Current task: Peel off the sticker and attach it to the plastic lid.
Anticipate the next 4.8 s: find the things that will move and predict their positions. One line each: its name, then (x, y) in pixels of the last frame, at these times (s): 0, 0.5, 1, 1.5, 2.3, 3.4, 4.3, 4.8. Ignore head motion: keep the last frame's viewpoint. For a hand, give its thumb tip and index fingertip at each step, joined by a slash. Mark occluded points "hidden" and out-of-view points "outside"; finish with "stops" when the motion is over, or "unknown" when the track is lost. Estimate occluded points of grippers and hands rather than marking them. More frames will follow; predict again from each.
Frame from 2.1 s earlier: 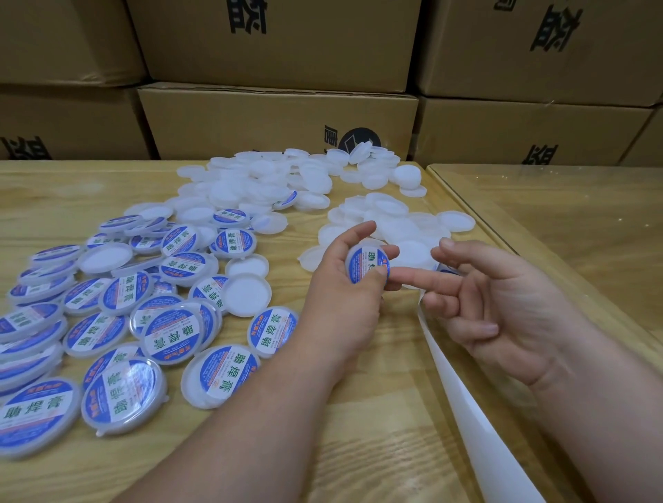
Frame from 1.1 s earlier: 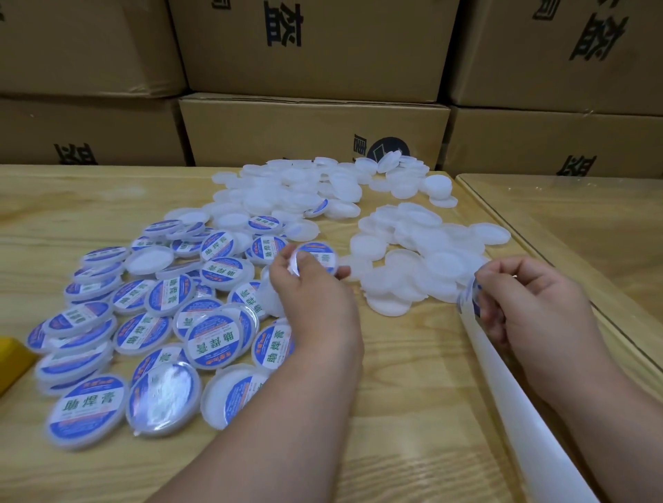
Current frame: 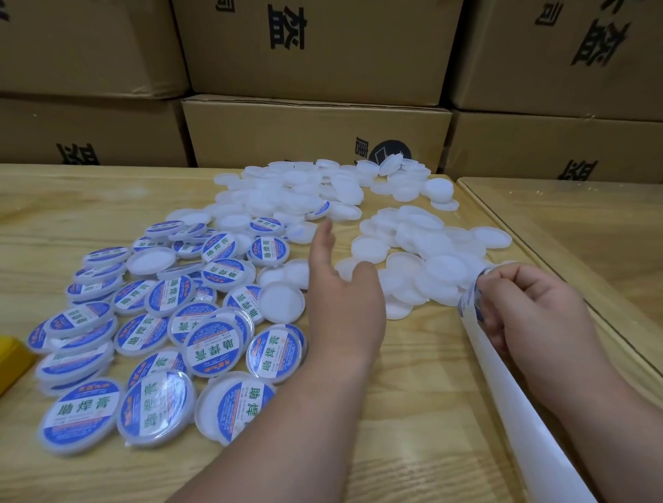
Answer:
round white plastic lid: (397, 306) (404, 297) (411, 290) (404, 273) (424, 302) (418, 298) stops
sticker roll with white backing strip: (501, 379) (502, 384) (494, 384) (489, 390) (480, 370) (460, 383) (482, 377) (490, 365)
left hand: (367, 268)/(335, 212) (407, 299)/(401, 247) (415, 294)/(407, 268) (385, 274)/(407, 250) (468, 295)/(469, 277) (448, 291)/(455, 277) (447, 293)/(456, 276) (433, 291)/(451, 279)
right hand: (480, 284)/(489, 304) (473, 291)/(496, 323) (451, 285)/(470, 324) (463, 308)/(481, 333) (464, 307)/(460, 322) (447, 326)/(429, 312) (446, 320)/(435, 322) (472, 317)/(451, 292)

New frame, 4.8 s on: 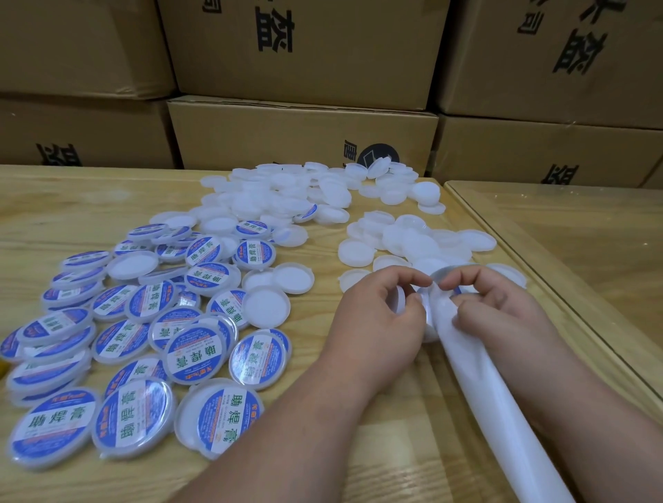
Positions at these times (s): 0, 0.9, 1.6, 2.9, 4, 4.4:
round white plastic lid: (397, 300) (369, 279) hidden (377, 274) (390, 281) (384, 280)
sticker roll with white backing strip: (472, 368) (476, 382) (472, 380) (474, 372) (473, 382) (473, 383)
round blue sticker: (426, 303) (425, 281) (434, 275) (445, 253) (392, 280) (386, 280)
left hand: (417, 295)/(434, 283) (390, 284)/(411, 281) (417, 269)/(432, 267) (378, 278)/(385, 241) (366, 253)/(390, 247) (379, 264)/(390, 247)
right hand: (454, 321)/(434, 295) (452, 295)/(449, 268) (446, 285)/(458, 267) (469, 267)/(483, 250) (495, 264)/(473, 282) (497, 261)/(474, 281)

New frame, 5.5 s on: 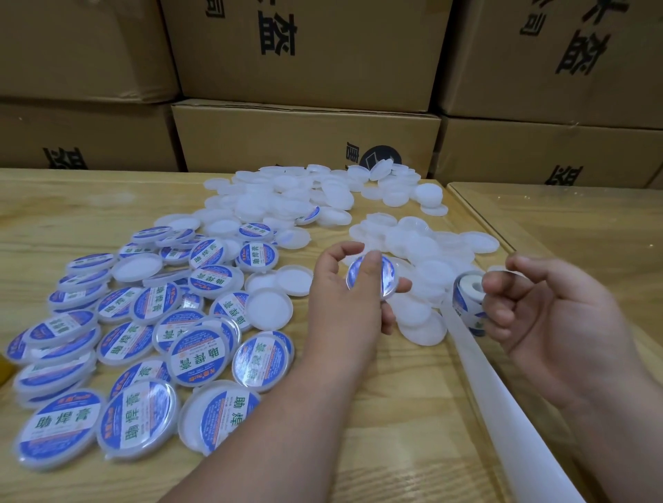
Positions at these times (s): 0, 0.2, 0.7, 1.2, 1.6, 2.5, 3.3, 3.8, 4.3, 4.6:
round white plastic lid: (372, 277) (350, 265) (353, 251) (301, 252) (265, 283) stops
round white plastic lid: hidden hidden hidden hidden hidden (400, 282) (429, 323) (456, 353) (453, 345) (430, 316)
sticker roll with white backing strip: (483, 379) (483, 379) (483, 379) (480, 375) (478, 376) (474, 376) (473, 396) (452, 435) (447, 430) (430, 407)
round blue sticker: (372, 277) (350, 265) (353, 250) (301, 252) (266, 282) stops
left hand: (371, 252)/(367, 248) (379, 258)/(335, 234) (355, 242)/(377, 264) (317, 236)/(347, 253) (349, 254)/(354, 241) (419, 280)/(411, 296) (439, 324)/(459, 320) (467, 362)/(489, 370) (467, 352)/(490, 357) (472, 315)/(462, 299)
right hand: (511, 263)/(516, 268) (507, 265)/(513, 271) (506, 267)/(513, 274) (478, 289)/(474, 299) (463, 292)/(476, 330) (458, 314)/(474, 331) (474, 309)/(442, 309) (492, 310)/(492, 341) (472, 320)/(479, 353) (452, 295)/(452, 325)

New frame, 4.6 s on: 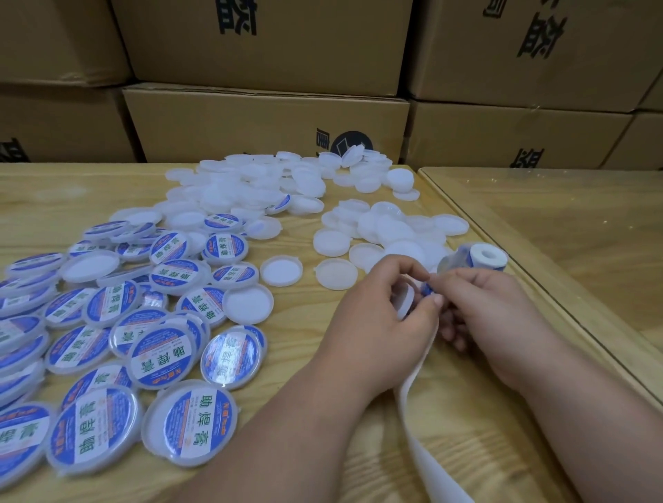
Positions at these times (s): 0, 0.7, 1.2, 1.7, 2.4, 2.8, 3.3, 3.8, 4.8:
round white plastic lid: (403, 299) (394, 293) (400, 298) (396, 295) (357, 274) (364, 287) (374, 274) (382, 281) (380, 277)
sticker roll with white backing strip: (406, 389) (414, 380) (429, 378) (428, 366) (463, 368) (467, 364) (467, 365) (455, 373) (454, 378)
round blue sticker: hidden hidden hidden hidden (405, 269) (416, 248) (407, 259) (386, 279) (383, 277)
left hand: (443, 295)/(434, 280) (416, 283)/(428, 280) (419, 299)/(433, 279) (412, 286)/(427, 274) (374, 277)/(397, 260) (356, 266)/(371, 249) (358, 241)/(399, 241) (370, 257)/(405, 254) (390, 251)/(402, 246)
right hand: (424, 277)/(425, 306) (425, 283)/(418, 303) (420, 299)/(420, 319) (422, 298)/(429, 315) (427, 275)/(422, 258) (434, 261)/(434, 257) (428, 265)/(436, 232) (405, 275)/(422, 248) (409, 271)/(422, 250)

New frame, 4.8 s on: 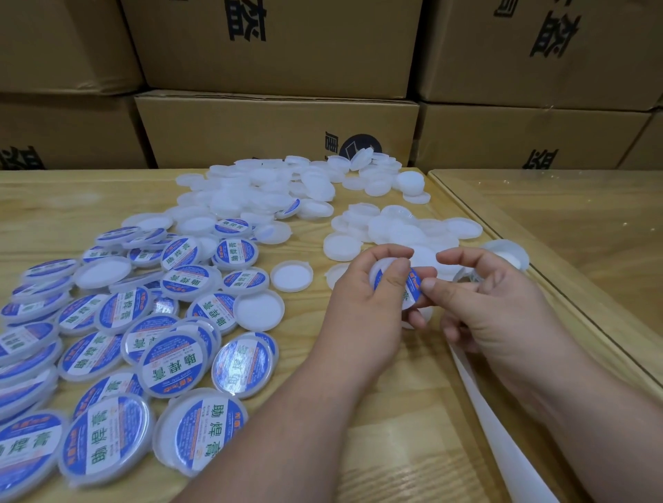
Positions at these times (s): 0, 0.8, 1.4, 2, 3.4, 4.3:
round white plastic lid: (395, 283) (361, 269) (259, 256) (166, 309) stops
round white plastic lid: (338, 275) (338, 275) (338, 275) hidden (363, 268) (386, 283)
sticker roll with white backing strip: (473, 389) (478, 376) (478, 376) (482, 366) (482, 368) (454, 359)
round blue sticker: (397, 283) (363, 269) (259, 256) (166, 308) stops
left hand: (404, 256)/(416, 252) (355, 233)/(382, 240) (280, 228)/(289, 225) (371, 298)/(378, 256) (377, 263)/(394, 243) (420, 280)/(415, 267)
right hand: (423, 277)/(437, 255) (467, 261)/(457, 264) (463, 264)/(453, 266) (454, 266)/(478, 305) (450, 302)/(452, 316) (429, 305)/(406, 288)

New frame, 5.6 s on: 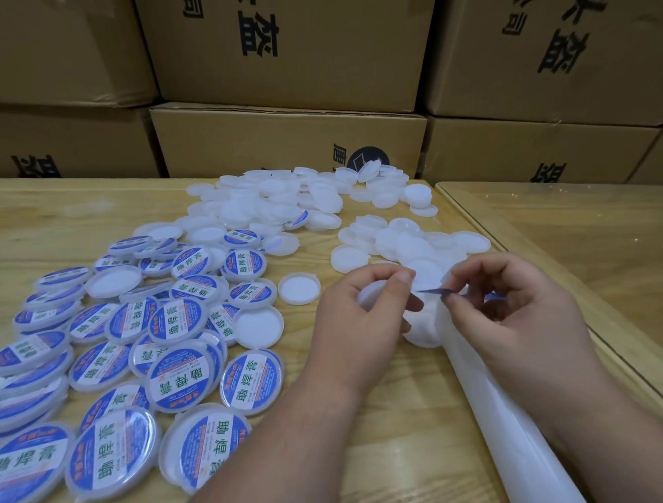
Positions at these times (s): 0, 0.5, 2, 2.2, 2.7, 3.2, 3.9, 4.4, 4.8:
round white plastic lid: (375, 295) (388, 284) (402, 292) (403, 292) (389, 285) (371, 279) (295, 265) (250, 288) (250, 288)
round blue sticker: (433, 291) (440, 270) (404, 292) (406, 292) (390, 284) (372, 278) (295, 265) (250, 287) (250, 287)
left hand: (410, 272)/(418, 278) (369, 269)/(395, 249) (382, 252)/(412, 261) (389, 251)/(414, 260) (402, 274)/(406, 255) (399, 275)/(386, 248) (316, 245)/(339, 249) (374, 270)/(376, 253) (434, 335)/(430, 336)
right hand: (444, 302)/(449, 281) (466, 277)/(478, 253) (489, 274)/(481, 288) (492, 274)/(483, 288) (500, 271)/(467, 278) (498, 272)/(482, 276) (465, 295)/(476, 324) (465, 299)/(471, 325) (442, 291)/(466, 323)

